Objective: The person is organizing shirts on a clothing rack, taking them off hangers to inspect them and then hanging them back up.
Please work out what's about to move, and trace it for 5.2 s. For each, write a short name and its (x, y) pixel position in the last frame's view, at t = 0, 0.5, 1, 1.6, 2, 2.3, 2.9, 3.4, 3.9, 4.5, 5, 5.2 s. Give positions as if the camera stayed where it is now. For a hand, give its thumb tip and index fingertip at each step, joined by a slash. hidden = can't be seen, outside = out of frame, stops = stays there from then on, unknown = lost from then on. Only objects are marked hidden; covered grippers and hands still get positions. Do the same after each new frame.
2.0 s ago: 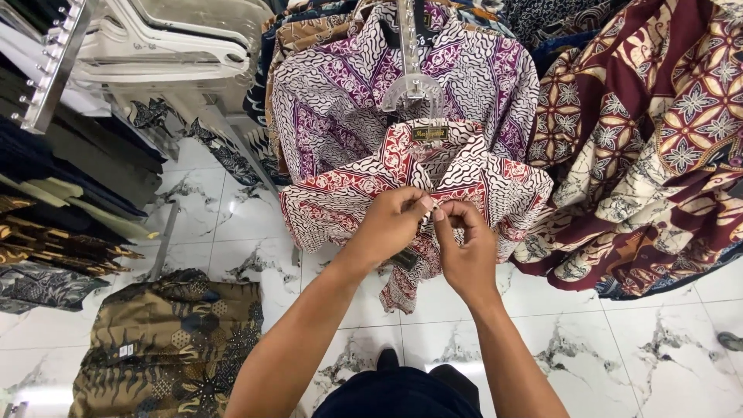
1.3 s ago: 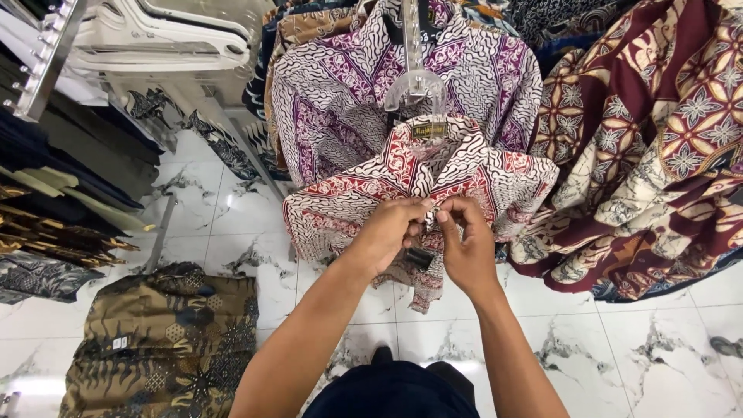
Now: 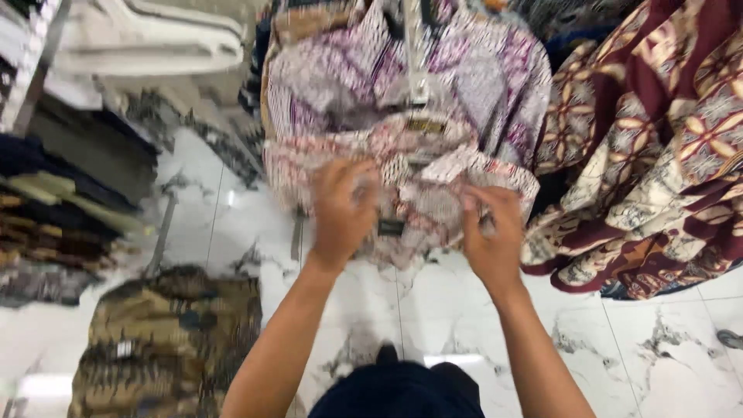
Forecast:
red and white batik shirt on clear hanger: (401, 188) (407, 197) (404, 198) (390, 194) (391, 197) (395, 201) (404, 210) (448, 244) (475, 261) (491, 263) (485, 259) (504, 260)
left hand: (374, 178)/(373, 164) (281, 166)/(287, 154) (262, 197)/(269, 176) (292, 154)/(301, 154) (267, 179)/(249, 169) (352, 286)/(352, 280) (487, 299)/(485, 309) (514, 319)/(486, 308) (536, 347)/(545, 332) (532, 368)/(554, 386) (556, 387)/(585, 407) (558, 387)/outside
right hand: (466, 201)/(465, 187) (538, 192)/(540, 186) (548, 169)/(547, 166) (496, 159)/(490, 152) (521, 179)/(522, 172) (547, 231)/(546, 236) (533, 286)/(541, 307) (535, 284)/(536, 299) (569, 315)/(553, 311) (592, 319)/(591, 352) (600, 366)/(611, 405) (611, 347)/(633, 381)

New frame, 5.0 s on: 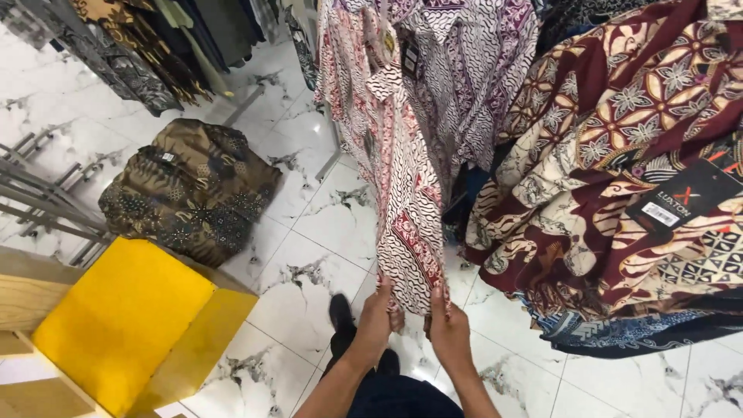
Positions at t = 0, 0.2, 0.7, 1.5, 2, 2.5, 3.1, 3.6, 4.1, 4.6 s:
red and white batik shirt on clear hanger: (392, 157) (403, 163) (397, 162) (399, 167) (404, 165) (395, 165) (396, 156) (399, 159) (394, 155) (410, 147)
left hand: (388, 277)/(402, 306) (385, 271)/(374, 305) (391, 269)/(379, 299) (400, 261)/(416, 263) (383, 256)/(403, 256) (379, 263)/(387, 285) (380, 234)/(380, 228) (359, 234)/(368, 224) (379, 232)/(375, 228) (372, 193)/(371, 200)
right hand: (435, 290)/(428, 327) (454, 283)/(457, 320) (446, 285)/(448, 324) (447, 261)/(433, 285) (472, 272)/(454, 291) (437, 262)/(459, 239) (422, 223)/(413, 230) (441, 229)/(458, 226) (432, 184)/(432, 180) (473, 172)/(464, 206)

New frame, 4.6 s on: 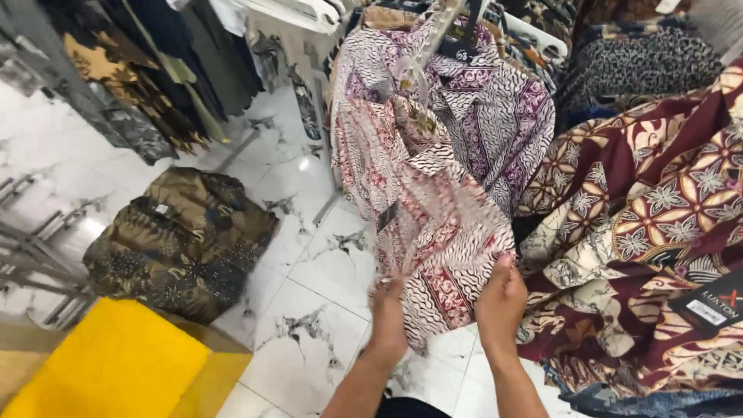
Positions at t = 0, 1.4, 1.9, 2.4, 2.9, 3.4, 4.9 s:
red and white batik shirt on clear hanger: (427, 215) (407, 197) (407, 197) (398, 181) (400, 197) (390, 191) (378, 199)
left hand: (401, 277)/(396, 277) (320, 360)/(325, 373) (299, 267)/(301, 270) (299, 127)/(302, 126) (264, 174)/(263, 183) (262, 162)/(262, 180) (262, 191)/(271, 218)
right hand: (507, 258)/(499, 292) (455, 377)/(470, 372) unknown

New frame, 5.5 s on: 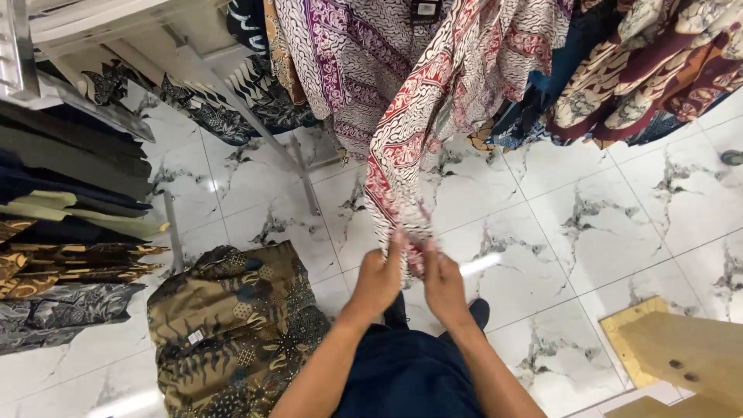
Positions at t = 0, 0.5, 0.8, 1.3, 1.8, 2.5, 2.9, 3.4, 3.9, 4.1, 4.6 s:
red and white batik shirt on clear hanger: (441, 99) (440, 112) (445, 97) (452, 92) (440, 108) (441, 111) (450, 102) (446, 107) (445, 102) (437, 104) (435, 113)
left hand: (397, 227)/(402, 257) (375, 225)/(375, 268) (396, 241)/(384, 258) (386, 198)/(373, 203) (357, 208)/(358, 207) (364, 185)/(379, 210) (382, 183)/(398, 202) (374, 167)/(375, 169) (374, 184)/(381, 192) (361, 170)/(373, 176) (358, 164)/(339, 163)
right hand: (436, 250)/(424, 274) (430, 242)/(424, 275) (421, 233)/(412, 242) (420, 226)/(415, 250) (423, 233)/(415, 249) (436, 204)/(409, 219) (438, 219)/(419, 225) (435, 213)/(417, 223) (424, 216)/(409, 243) (430, 215)/(415, 238) (434, 221)/(418, 249)

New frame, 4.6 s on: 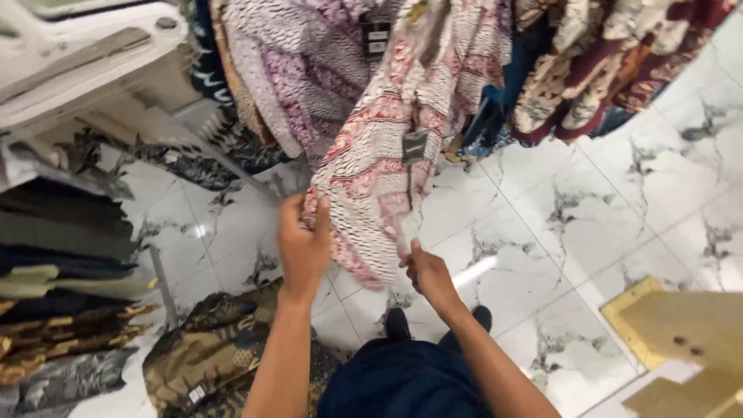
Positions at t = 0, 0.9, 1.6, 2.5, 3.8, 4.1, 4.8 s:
red and white batik shirt on clear hanger: (401, 139) (386, 115) (392, 138) (431, 149) (503, 214) (493, 206) (518, 238)
left hand: (332, 201)/(315, 202) (353, 212)/(333, 213) (342, 228)/(335, 227) (347, 267)/(358, 273) (406, 320)/(367, 309) (402, 329)/(393, 337) (377, 372)/(391, 373)
right hand: (416, 242)/(406, 271) (453, 244)/(447, 253) (462, 98)/(463, 98) (536, 145)/(537, 144) (642, 174)/(625, 193) (630, 184)/(611, 199) (673, 200)/(666, 235)

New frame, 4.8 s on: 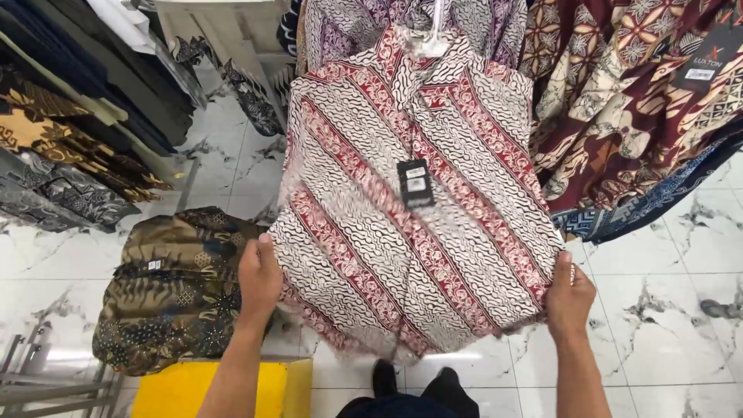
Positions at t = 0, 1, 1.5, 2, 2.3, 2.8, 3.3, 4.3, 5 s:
red and white batik shirt on clear hanger: (412, 203) (401, 206) (408, 204) (409, 220) (404, 214) (413, 216) (423, 240) (446, 256) (437, 266)
left hand: (263, 236)/(276, 258) (303, 294)/(305, 304) (279, 267)/(289, 281) (325, 325)/(313, 315) (302, 323)/(303, 324) (301, 309)/(309, 318) (321, 356)/(302, 345) (324, 367)/(331, 397) (316, 381)/(317, 360)
right hand: (562, 255)/(547, 285) (503, 298)/(501, 317) (536, 274)/(526, 304) (510, 321)/(521, 339) (517, 331)/(516, 349) (538, 317)/(526, 341) (539, 378)/(547, 367) (578, 365)/(582, 371) (561, 377)/(564, 395)

